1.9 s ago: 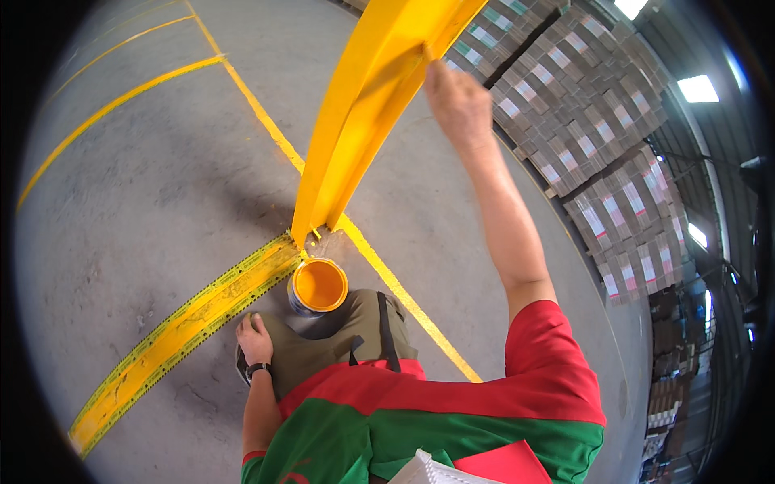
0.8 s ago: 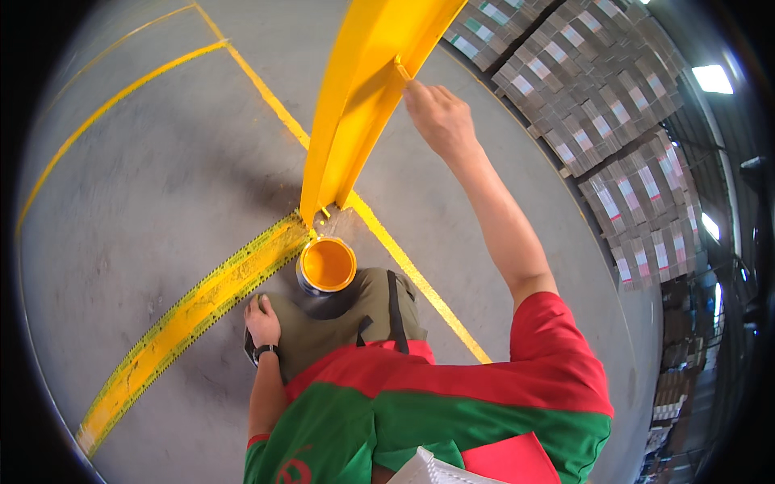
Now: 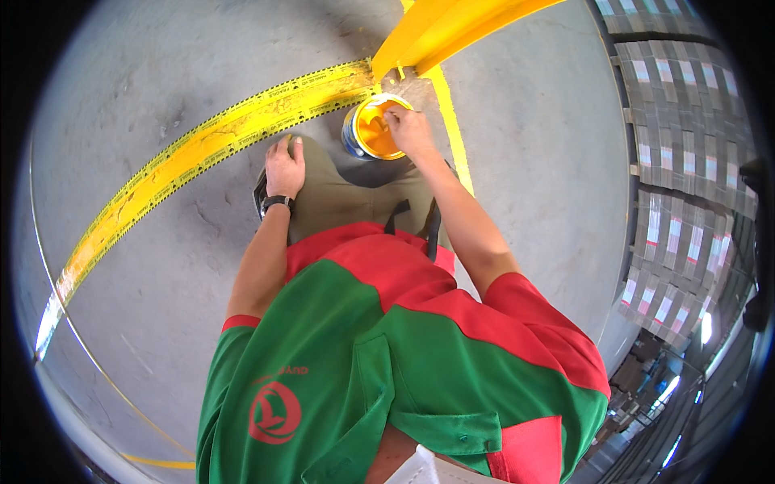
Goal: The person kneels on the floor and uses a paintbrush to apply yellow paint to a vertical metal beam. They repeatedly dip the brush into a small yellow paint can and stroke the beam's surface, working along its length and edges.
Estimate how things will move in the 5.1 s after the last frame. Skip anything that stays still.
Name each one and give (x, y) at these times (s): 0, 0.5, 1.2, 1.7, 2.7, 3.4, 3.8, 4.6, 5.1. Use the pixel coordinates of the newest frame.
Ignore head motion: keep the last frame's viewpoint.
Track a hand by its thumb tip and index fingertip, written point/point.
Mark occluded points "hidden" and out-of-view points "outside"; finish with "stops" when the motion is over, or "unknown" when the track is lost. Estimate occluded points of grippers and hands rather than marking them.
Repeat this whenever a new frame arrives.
small paintbrush with yellow paint: (380, 116) (414, 128) (582, 12) outside hidden hidden hidden hidden hidden
right hand: (385, 116)/(388, 115) (457, 132)/(445, 141) (626, 54)/(611, 44) unknown

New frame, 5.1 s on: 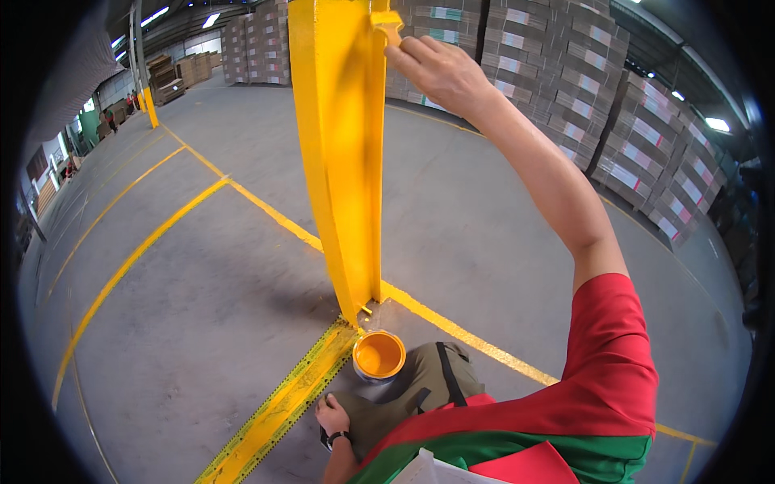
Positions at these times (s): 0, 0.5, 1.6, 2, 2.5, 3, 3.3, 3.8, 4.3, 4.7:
small paintbrush with yellow paint: (390, 30) (383, 60) (380, 10) (380, 11) (368, 14) (356, 23) (350, 27) (386, 18) (371, 31) (375, 53)
right hand: (413, 79)/(396, 63) (402, 81)/(386, 67) (380, 37)/(384, 19) (387, 43)/(389, 26) (381, 51)/(381, 33) (370, 54)/(371, 38) (366, 59)/(366, 40) (396, 59)/(389, 42) (383, 55)/(382, 38) (399, 69)/(393, 53)

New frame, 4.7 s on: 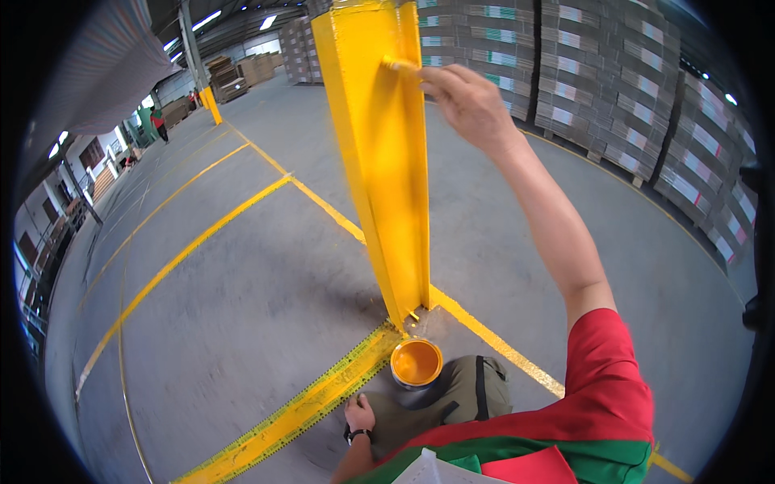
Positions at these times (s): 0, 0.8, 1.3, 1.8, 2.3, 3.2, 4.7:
small paintbrush with yellow paint: (404, 68) (404, 160) (404, 207) (397, 207) (408, 262) (422, 297) (466, 226)
left hand: (361, 395)/(358, 395) (358, 396)/(354, 396) (356, 403)/(345, 402) (317, 458)/(311, 457) (325, 468)/(315, 467) (345, 464)/(339, 466) (325, 470)/(335, 465)
right hand: (432, 83)/(423, 67) (417, 52)/(418, 40) (418, 203)/(409, 196) (420, 222)/(415, 212) (417, 250)/(417, 256) (430, 282)/(428, 282) (502, 230)/(495, 234)

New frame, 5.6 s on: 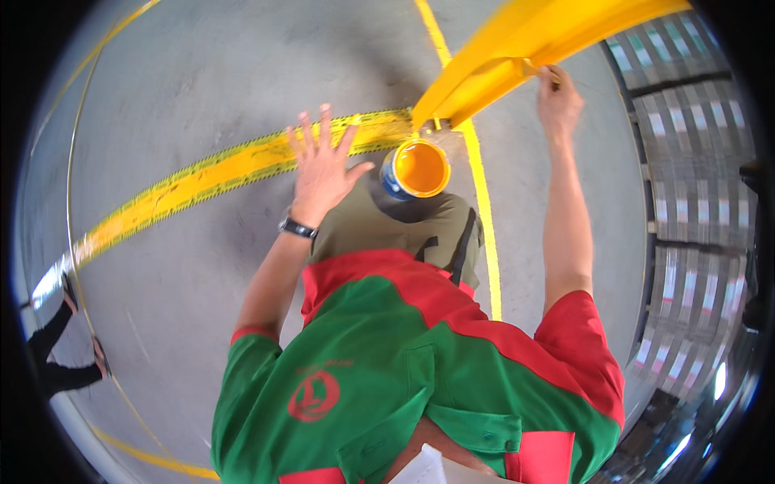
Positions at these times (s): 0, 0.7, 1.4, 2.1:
small paintbrush with yellow paint: (534, 70) (551, 71) (518, 82) (459, 69)
left hand: (366, 163)/(351, 120) (360, 168)/(338, 137) (359, 180)/(340, 149) (364, 172)/(346, 145)
right hand: (540, 69)/(545, 70) (557, 78)/(561, 75) (532, 94)/(532, 85) (461, 74)/(468, 73)

